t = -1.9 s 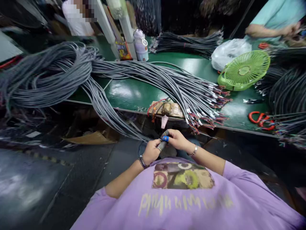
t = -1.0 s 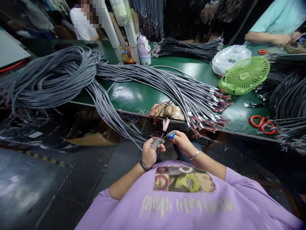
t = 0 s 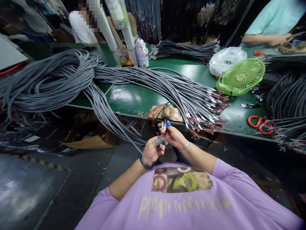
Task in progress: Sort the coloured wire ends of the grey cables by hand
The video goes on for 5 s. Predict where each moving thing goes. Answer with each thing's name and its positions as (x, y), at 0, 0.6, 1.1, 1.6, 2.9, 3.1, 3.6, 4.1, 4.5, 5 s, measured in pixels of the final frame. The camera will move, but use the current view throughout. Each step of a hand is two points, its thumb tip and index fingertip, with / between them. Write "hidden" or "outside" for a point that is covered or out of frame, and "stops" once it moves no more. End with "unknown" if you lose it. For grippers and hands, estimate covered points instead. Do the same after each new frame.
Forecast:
left hand: (163, 138)/(164, 143) (163, 140)/(164, 144) (164, 138)/(165, 142) (162, 141)/(164, 144) (163, 143)/(164, 146) (168, 147)/(168, 151) (162, 142)/(165, 146) (163, 143)/(165, 147) (161, 142)/(163, 145) (159, 141)/(162, 144)
right hand: (167, 119)/(161, 126) (166, 122)/(161, 126) (166, 119)/(161, 126) (168, 119)/(161, 126) (163, 140)/(164, 140) (163, 142)/(163, 142) (164, 139)/(167, 142) (164, 138)/(165, 142) (169, 132)/(166, 139) (164, 139)/(166, 140)

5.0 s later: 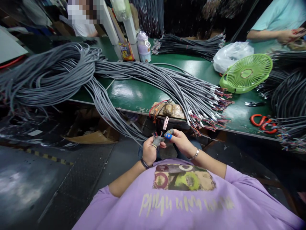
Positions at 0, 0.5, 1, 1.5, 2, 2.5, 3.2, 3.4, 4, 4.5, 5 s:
left hand: (160, 138)/(163, 141) (163, 139)/(165, 143) (160, 138)/(163, 141) (165, 141)/(166, 144) (163, 141)/(165, 144) (164, 141)/(165, 144) (162, 139)/(164, 143) (163, 140)/(164, 144) (163, 140)/(164, 144) (165, 133)/(166, 136) (165, 136)/(166, 139)
right hand: (166, 136)/(167, 137) (163, 137)/(165, 139) (168, 132)/(166, 135) (165, 137)/(164, 137) (163, 138)/(164, 138) (163, 137)/(165, 138) (163, 135)/(165, 137) (164, 135)/(167, 138) (169, 125)/(166, 131) (168, 116)/(164, 123) (171, 116)/(164, 125)

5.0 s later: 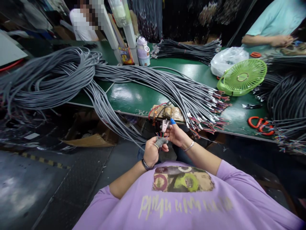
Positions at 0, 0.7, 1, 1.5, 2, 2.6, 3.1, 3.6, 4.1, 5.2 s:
right hand: (170, 119)/(163, 128) (167, 118)/(163, 126) (170, 118)/(164, 125) (167, 121)/(162, 126) (169, 117)/(163, 125) (167, 136)/(165, 136) (165, 139)/(165, 140) (166, 135)/(168, 138) (164, 140)/(166, 141) (170, 118)/(163, 126)

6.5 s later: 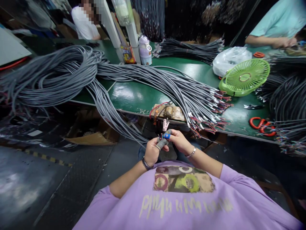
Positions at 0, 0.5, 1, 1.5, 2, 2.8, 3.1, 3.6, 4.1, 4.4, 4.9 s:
grey cable bunch with white sleeves and coloured ends: hidden hidden hidden hidden hidden (176, 92) (174, 93) (171, 89) (97, 39) (60, 130) (92, 148)
left hand: (166, 140)/(167, 144) (165, 135)/(166, 138) (166, 135)/(167, 138) (162, 142)/(161, 140) (161, 125)/(160, 127) (173, 96)/(181, 91) (173, 96)/(178, 93) (173, 92)/(174, 88) (118, 27)/(118, 51) (87, 118)/(87, 133) (98, 141)/(100, 150)
right hand: (164, 136)/(166, 138) (169, 121)/(166, 129) (170, 118)/(163, 125) (181, 135)/(174, 139) (226, 112)/(221, 114) (226, 115)/(220, 113) (226, 115)/(221, 114) (227, 114)/(223, 115) (226, 112)/(221, 115) stops

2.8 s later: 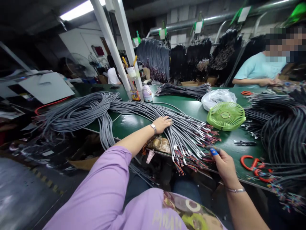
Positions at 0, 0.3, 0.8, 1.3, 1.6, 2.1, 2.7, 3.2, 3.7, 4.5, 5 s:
grey cable bunch with white sleeves and coloured ends: (167, 125) (166, 125) (162, 122) (101, 102) (59, 157) (77, 174) (67, 185) (94, 173) (112, 165) (113, 166) (113, 167)
left hand: (165, 128)/(173, 123) (165, 127)/(170, 125) (164, 125)/(165, 122) (114, 95)/(114, 105) (79, 149)/(76, 160) (83, 169)/(84, 177) (73, 184)/(73, 182) unknown

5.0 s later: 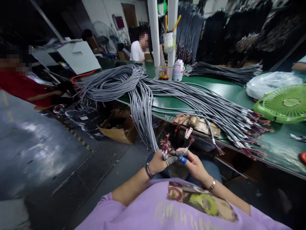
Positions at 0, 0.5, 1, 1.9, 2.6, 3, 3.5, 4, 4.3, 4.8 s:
grey cable bunch with white sleeves and coloured ends: (151, 134) (151, 127) (153, 128) (154, 127) (154, 127) (155, 127) (155, 128) (155, 128) (155, 127) (157, 126)
left hand: (178, 161)/(176, 157) (162, 142)/(165, 142) (182, 148)/(180, 150) (182, 157)/(180, 158) (182, 154)/(179, 158) (184, 155)/(181, 158) (182, 152)/(180, 157) (183, 152)/(181, 157) (182, 150)/(180, 157) (186, 153)/(181, 158)
right hand: (180, 157)/(177, 153) (179, 158)/(178, 158) (175, 161)/(174, 160) (180, 150)/(181, 150) (185, 143)/(184, 147) (181, 149)/(183, 151) (181, 148)/(181, 148) (182, 147)/(183, 150) (182, 147)/(183, 149) (185, 147)/(184, 150)

